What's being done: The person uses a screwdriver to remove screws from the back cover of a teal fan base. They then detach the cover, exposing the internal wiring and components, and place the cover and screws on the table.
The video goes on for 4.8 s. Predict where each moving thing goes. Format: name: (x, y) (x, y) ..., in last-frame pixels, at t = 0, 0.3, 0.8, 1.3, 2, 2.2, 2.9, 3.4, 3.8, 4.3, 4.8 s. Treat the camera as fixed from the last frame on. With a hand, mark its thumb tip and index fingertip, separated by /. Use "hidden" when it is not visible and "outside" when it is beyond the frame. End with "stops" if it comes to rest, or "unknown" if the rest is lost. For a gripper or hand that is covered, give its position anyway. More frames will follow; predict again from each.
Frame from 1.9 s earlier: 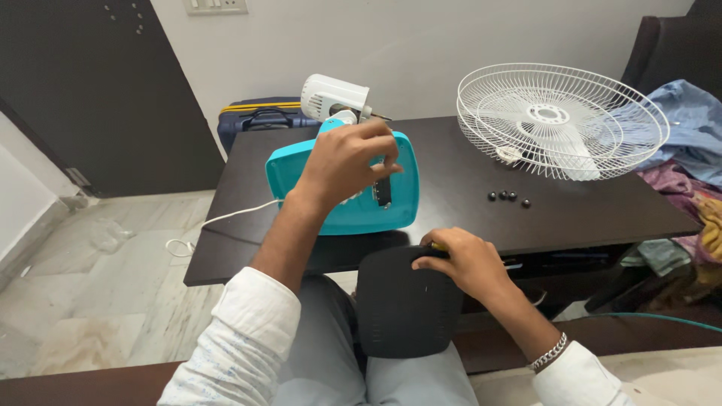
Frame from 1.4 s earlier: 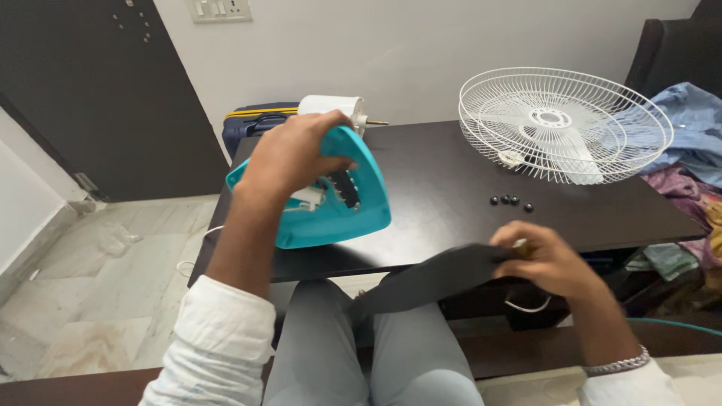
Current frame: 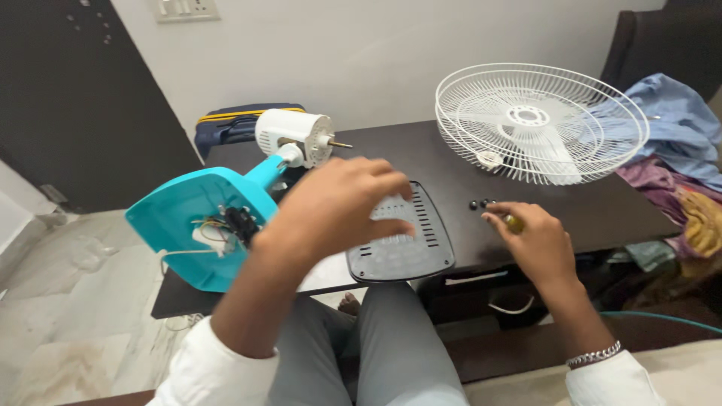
yellow-handled screwdriver: (513, 222) (521, 214) (519, 202) (436, 175) (490, 185) (500, 197) (445, 165) (408, 178) (477, 171) (503, 193) (494, 180)
small black rubber foot with screw: (505, 207) (504, 204) (503, 199) (414, 176) (399, 178) stops
small black rubber foot with screw: (493, 204) (493, 204) (493, 204) (489, 200) (483, 195) (482, 194) (422, 163) (391, 177) stops
small black rubber foot with screw: (484, 204) (484, 204) (484, 204) (484, 204) (484, 204) (484, 204) (484, 204) (484, 204) (484, 204) (482, 200) (476, 181)
left hand: (408, 231)/(401, 198) (428, 232)/(432, 216) (395, 227)/(388, 209) (381, 219)/(381, 209) (380, 221)/(379, 213) (382, 222)/(380, 213) (377, 215)/(379, 205) (371, 212)/(375, 205) stops
right hand: (487, 218)/(495, 205) (500, 209)/(511, 200) (498, 204)/(505, 186) (421, 181)/(419, 174) (468, 187)/(475, 179) (482, 198)/(485, 190) (429, 170)/(426, 158) (403, 182)/(396, 175) (466, 180)/(463, 169) (486, 199)/(484, 196) (482, 189)/(474, 179)

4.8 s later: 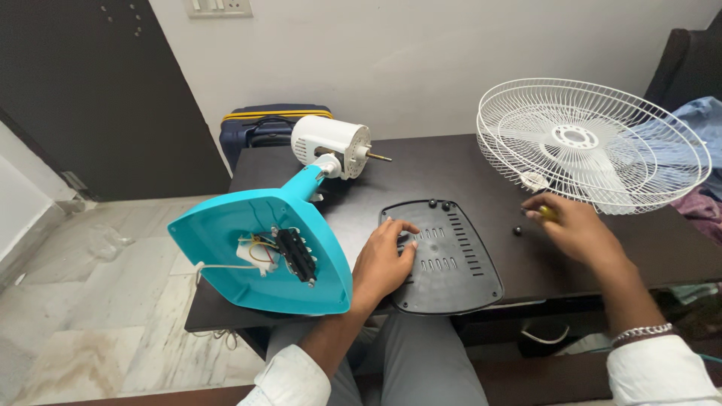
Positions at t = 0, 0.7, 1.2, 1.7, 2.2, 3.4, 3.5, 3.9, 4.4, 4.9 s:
black vented base cover: (440, 256) (440, 256) (440, 256) (440, 256) (440, 256) (509, 291) (530, 301) (632, 352) (638, 301) (645, 274)
yellow-handled screwdriver: (547, 212) (509, 199) (533, 226) (476, 208) (515, 220) (575, 376) (602, 389) outside (685, 403) (606, 363)
small black rubber foot with screw: (526, 211) (452, 208) stops
small black rubber foot with screw: (517, 231) (515, 230) (514, 230) (457, 213) outside stops
left hand: (413, 244)/(413, 233) (412, 243)/(413, 233) (416, 244)/(414, 231) (418, 246)/(412, 232) (419, 248)/(411, 231) (433, 256)/(430, 240) (431, 254)/(428, 239) stops
right hand: (533, 221)/(524, 208) (495, 206)/(489, 191) (521, 234)/(516, 223) (463, 216)/(463, 207) (487, 222)/(495, 214) (570, 323)/(568, 330) (599, 335)/(600, 343) outside (677, 352)/(682, 361) (635, 313)/(619, 313)

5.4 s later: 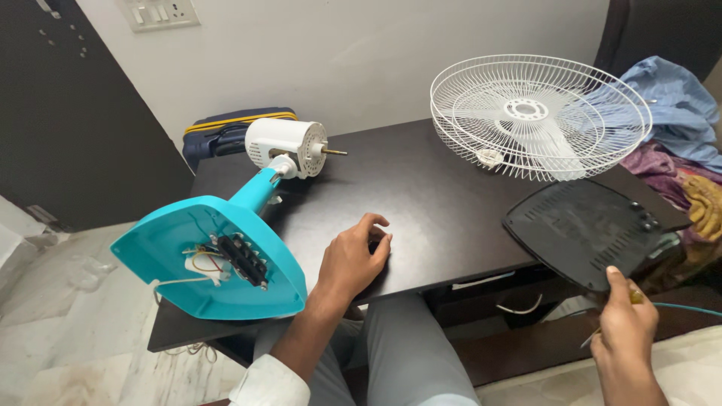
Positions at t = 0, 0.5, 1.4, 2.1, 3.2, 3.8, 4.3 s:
teal table fan body with white motor: (213, 254) (213, 254) (213, 254) (220, 258) (329, 221) (329, 216) (341, 227)
black vented base cover: (582, 233) (604, 217) (612, 226) stops
yellow-handled screwdriver: (632, 298) (637, 275) (568, 255) (311, 262) (426, 206) (496, 217) (411, 262)
left hand: (388, 237)/(384, 225) (387, 238)/(382, 226) (400, 270)/(400, 258) (129, 266)/(76, 242) (288, 263)/(263, 221) (291, 247)/(261, 199) (339, 218)/(326, 184)
right hand: (615, 270)/(607, 277) (619, 248)/(611, 266) (542, 232)/(549, 246) (264, 278)/(281, 235) (394, 201)/(398, 191) (471, 193)/(463, 181) (387, 260)/(401, 245)

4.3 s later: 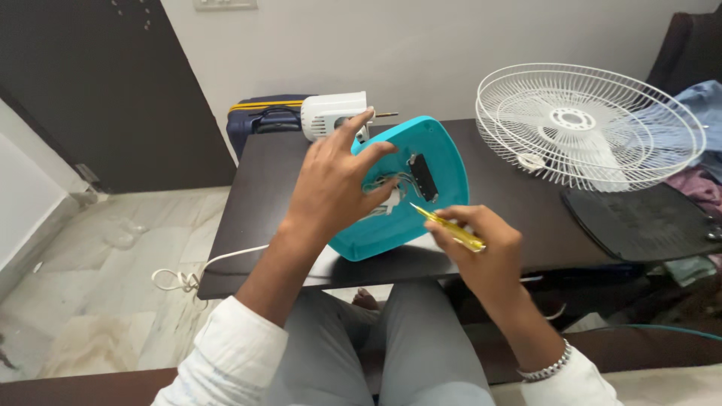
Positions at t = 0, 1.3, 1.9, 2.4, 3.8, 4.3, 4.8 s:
teal table fan body with white motor: (395, 188) (388, 182) (392, 180) (392, 178) (395, 171) (395, 170) (404, 174)
yellow-handled screwdriver: (453, 230) (419, 249) (411, 253) (411, 246) (411, 234) (422, 237) (436, 227)
left hand: (393, 182)/(387, 148) (389, 218)/(384, 196) (394, 220)/(391, 213) (395, 214)/(386, 214) (399, 205)/(391, 193) (395, 204)/(377, 166) (387, 205)/(371, 167)
right hand: (431, 225)/(446, 214) (405, 244)/(416, 238) (394, 243)/(411, 246) (393, 259)/(420, 246) (408, 256)/(415, 242) (417, 244)/(417, 220) (431, 228)/(426, 216)

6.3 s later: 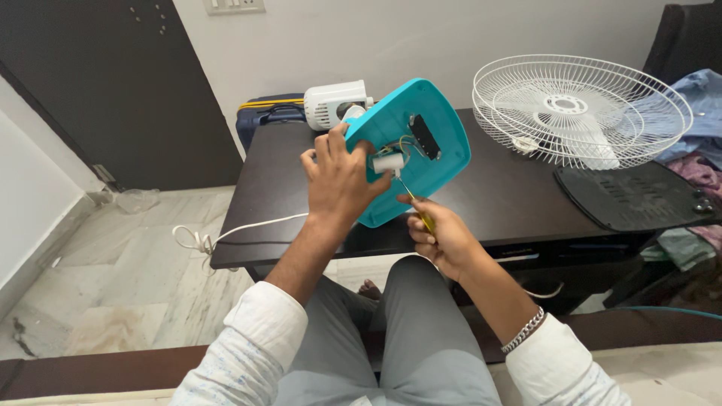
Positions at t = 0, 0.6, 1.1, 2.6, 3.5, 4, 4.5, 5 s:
yellow-handled screwdriver: (421, 211) (411, 192) (407, 186) (406, 223) (401, 228) (415, 221) (422, 224) (430, 227)
left hand: (391, 177)/(369, 153) (393, 174)/(368, 156) (394, 175)/(369, 155) (382, 175)/(354, 159) (384, 174)/(356, 159) (386, 177)/(367, 157) stops
right hand: (418, 203)/(400, 200) (421, 203)/(423, 200) (403, 208)/(413, 182) (407, 202)/(379, 209) (399, 207)/(374, 210) (409, 192)/(387, 205) (420, 204)/(421, 212) (423, 199)/(414, 223)

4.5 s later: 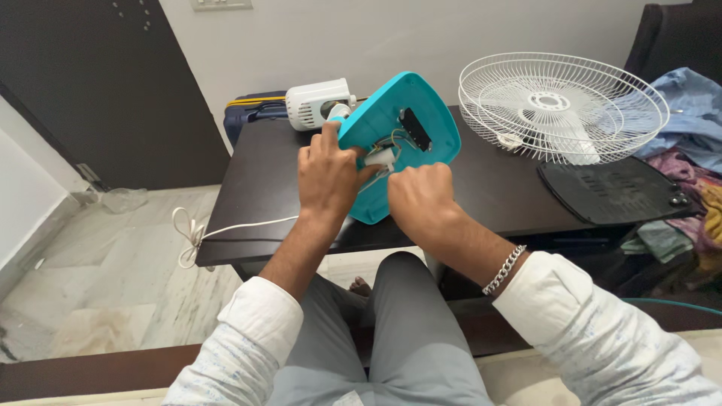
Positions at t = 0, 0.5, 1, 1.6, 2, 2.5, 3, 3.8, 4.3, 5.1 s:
teal table fan body with white motor: (393, 148) (388, 151) (378, 154) (378, 156) (377, 155) (377, 155) (380, 156) (378, 152) (377, 154) (375, 158)
yellow-handled screwdriver: (409, 218) (417, 221) (389, 229) (387, 226) (390, 224) (389, 223) (400, 215) (401, 209) (403, 204) (390, 230)
left hand: (380, 172)/(361, 155) (373, 178)/(356, 155) (358, 181)/(343, 158) (358, 181)/(343, 159) (358, 182)/(341, 159) (358, 181)/(341, 160) (358, 177)/(342, 158) (364, 173)/(347, 154) (361, 162)/(341, 155) (366, 179)/(345, 151)
right hand: (407, 198)/(408, 206) (410, 193)/(401, 217) (384, 203)/(381, 213) (383, 201)/(375, 210) (387, 199)/(371, 207) (385, 198)/(368, 206) (391, 192)/(372, 195) (395, 208)/(398, 218) (394, 194)/(400, 200) (384, 203)/(377, 217)

